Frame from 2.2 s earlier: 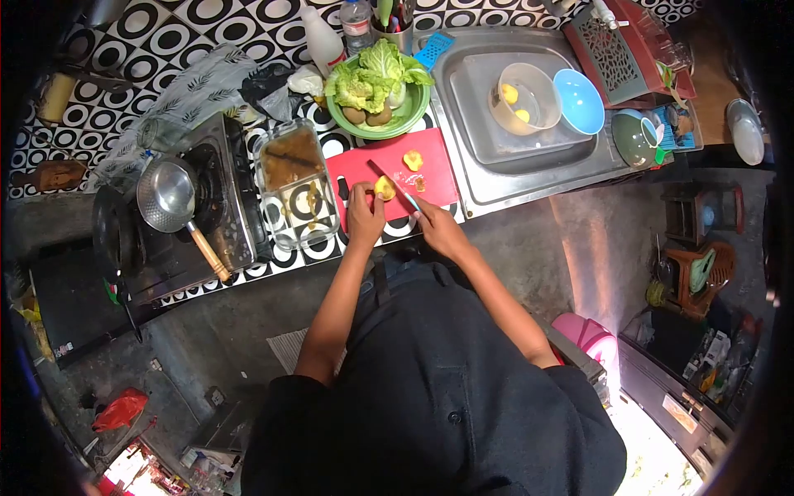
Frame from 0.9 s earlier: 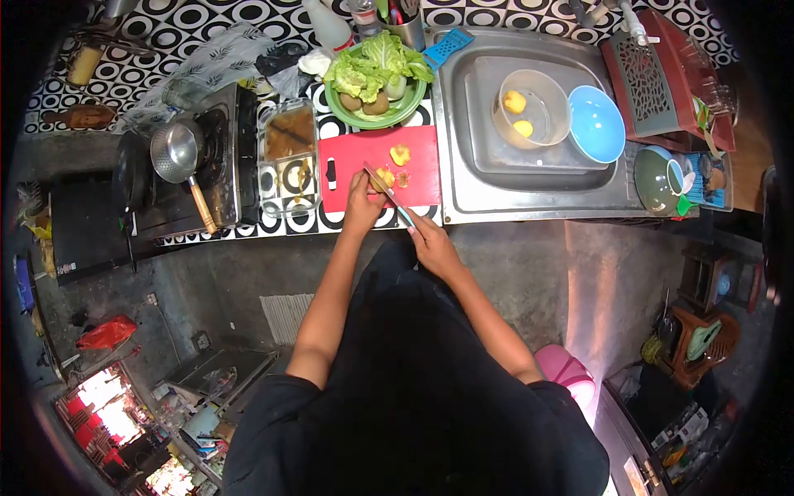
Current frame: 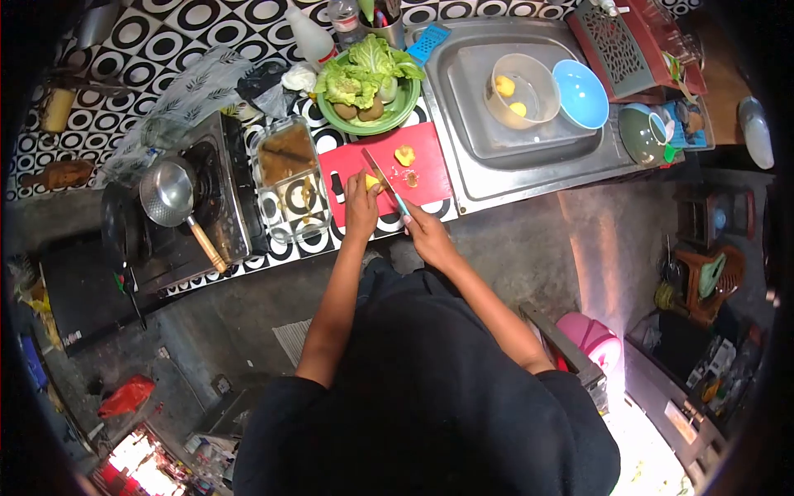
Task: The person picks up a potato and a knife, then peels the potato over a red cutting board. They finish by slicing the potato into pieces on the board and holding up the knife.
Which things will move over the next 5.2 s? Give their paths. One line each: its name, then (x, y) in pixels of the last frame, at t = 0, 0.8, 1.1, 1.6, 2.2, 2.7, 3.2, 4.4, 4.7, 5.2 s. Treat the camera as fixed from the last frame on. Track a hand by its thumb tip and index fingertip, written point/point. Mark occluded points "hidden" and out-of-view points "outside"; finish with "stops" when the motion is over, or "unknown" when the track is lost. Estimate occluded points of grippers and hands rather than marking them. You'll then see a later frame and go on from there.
left hand: (376, 185)/(365, 168) (371, 192)/(363, 175) (374, 190)/(365, 173) (382, 184)/(371, 168) (381, 185)/(369, 168) (381, 186)/(369, 170) (382, 184)/(369, 169) (357, 194)/(353, 183) (366, 194)/(358, 180) (359, 180)/(352, 167)

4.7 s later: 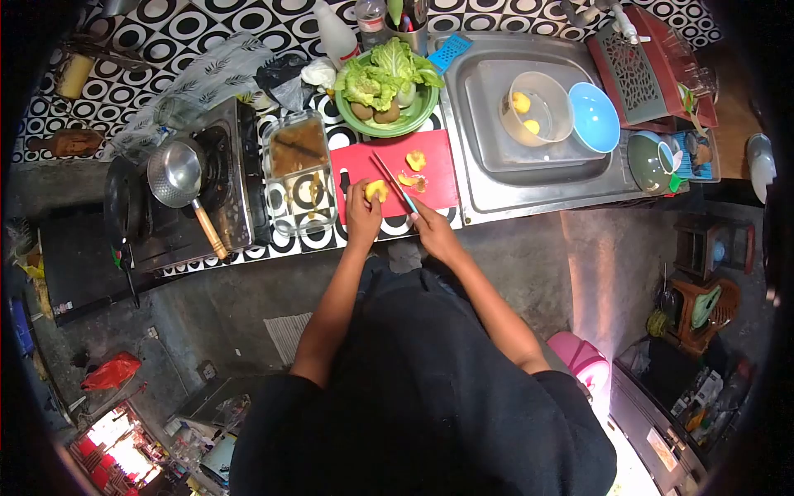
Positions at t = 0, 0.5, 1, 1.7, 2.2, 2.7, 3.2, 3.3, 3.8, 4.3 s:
kitchen knife with light blue handle: (397, 185) (387, 187) (391, 177) (374, 186) (372, 179) (370, 175) (370, 174) (377, 180) (388, 181) (395, 179)
yellow potato half: (376, 191) (371, 178) (374, 176) (365, 183) (366, 181) (366, 179) (366, 178) (367, 178) (369, 179) (367, 186)
right hand: (413, 215)/(412, 197) (403, 215)/(401, 196) (405, 211)/(404, 193) (397, 221)/(395, 198) (392, 212)/(391, 189) (390, 206)/(388, 181) (392, 202)/(388, 183) (396, 205)/(392, 188) (405, 207)/(403, 190) (408, 210)/(408, 193)

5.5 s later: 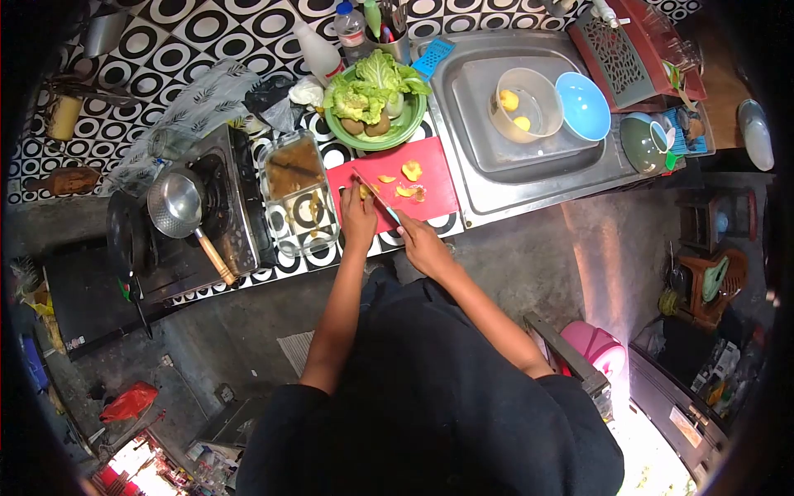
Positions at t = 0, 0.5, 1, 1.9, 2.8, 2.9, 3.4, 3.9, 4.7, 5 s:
kitchen knife with light blue handle: (378, 198) (378, 202) (377, 201) (372, 192) (378, 195) (376, 192) (377, 191) (374, 186) (397, 196) (388, 200)
right hand: (402, 230)/(398, 206) (397, 233)/(395, 212) (397, 235)/(395, 213) (393, 224)/(390, 203) (399, 223)/(395, 205) (395, 217)/(391, 198) (396, 218)/(393, 200) (391, 208)/(387, 189) (414, 220)/(411, 203) (409, 225)/(404, 210)

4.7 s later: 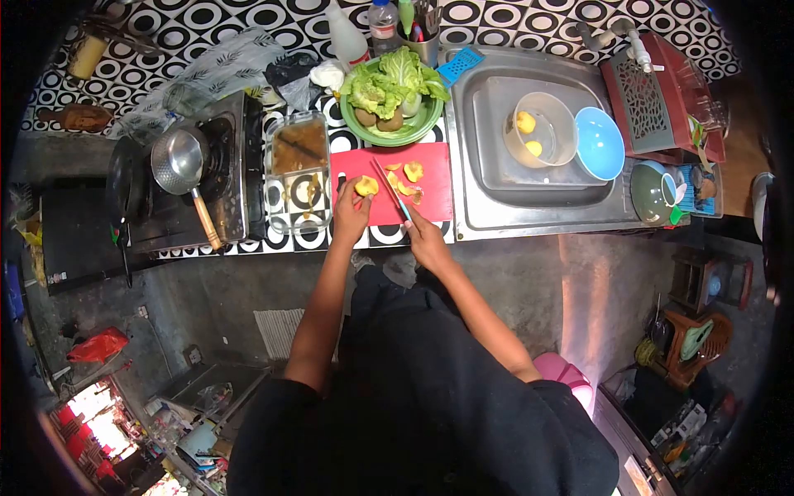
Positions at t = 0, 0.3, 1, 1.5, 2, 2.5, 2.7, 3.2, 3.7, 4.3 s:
kitchen knife with light blue handle: (395, 195) (386, 197) (400, 198) (397, 207) (383, 201) (377, 198) (374, 194) (368, 180) (364, 167) (390, 198)
right hand: (407, 221)/(407, 204) (401, 226)/(399, 210) (417, 229)/(415, 212) (416, 234)/(412, 214) (401, 234)/(399, 212) (390, 232)/(389, 210) (386, 228)/(386, 206) (377, 210)/(378, 191) (376, 194)/(376, 180) (408, 231)/(407, 214)

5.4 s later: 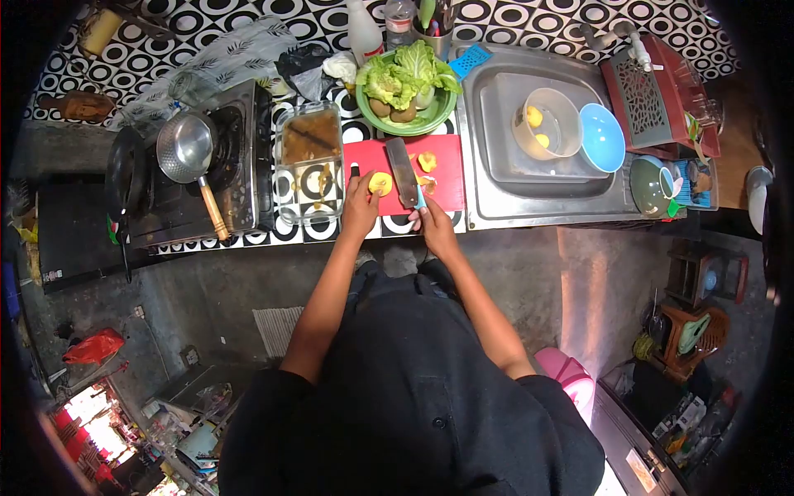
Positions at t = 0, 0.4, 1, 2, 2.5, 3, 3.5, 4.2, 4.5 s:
kitchen knife with light blue handle: (406, 179) (408, 177) (404, 184) (421, 189) (426, 198) (403, 181) (397, 174) stops
left hand: (378, 193)/(373, 172) (378, 195)/(372, 174) (372, 187)/(369, 186) (388, 191)/(376, 175) (393, 202)/(384, 194) (388, 196)/(381, 173) (384, 196)/(379, 171) (378, 196)/(374, 173) (378, 195)/(373, 173)
right hand: (421, 208)/(414, 198) (429, 207)/(423, 193) (428, 214)/(420, 200) (444, 218)/(437, 202) (446, 228)/(440, 213) (420, 212)/(413, 201) (416, 206)/(409, 192) stops

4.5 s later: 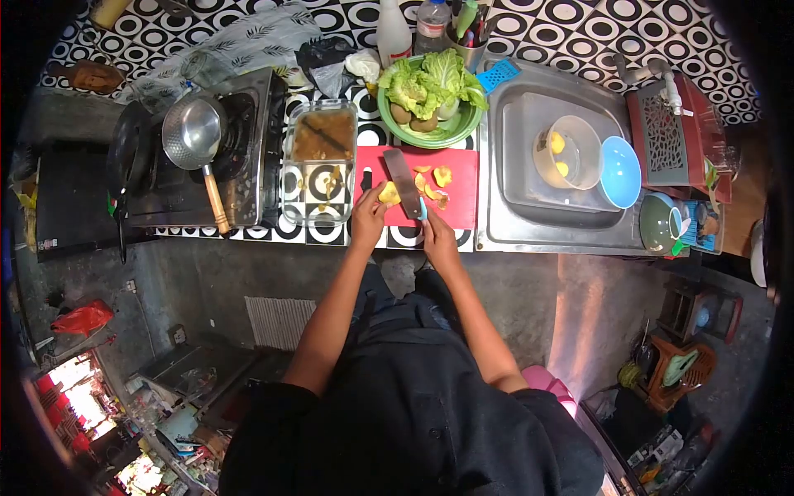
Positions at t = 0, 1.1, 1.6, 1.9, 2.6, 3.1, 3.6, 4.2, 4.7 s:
kitchen knife with light blue handle: (406, 187) (403, 181) (407, 192) (403, 180) (402, 190) (410, 197) (414, 193) (411, 182) (401, 166)
right hand: (425, 222)/(424, 204) (421, 213)/(419, 194) (424, 223)/(420, 209) (421, 212)/(419, 196) (418, 225)/(421, 204) (425, 235)/(431, 203) (424, 214)/(427, 196) (418, 206)/(427, 178) (416, 195)/(418, 164)

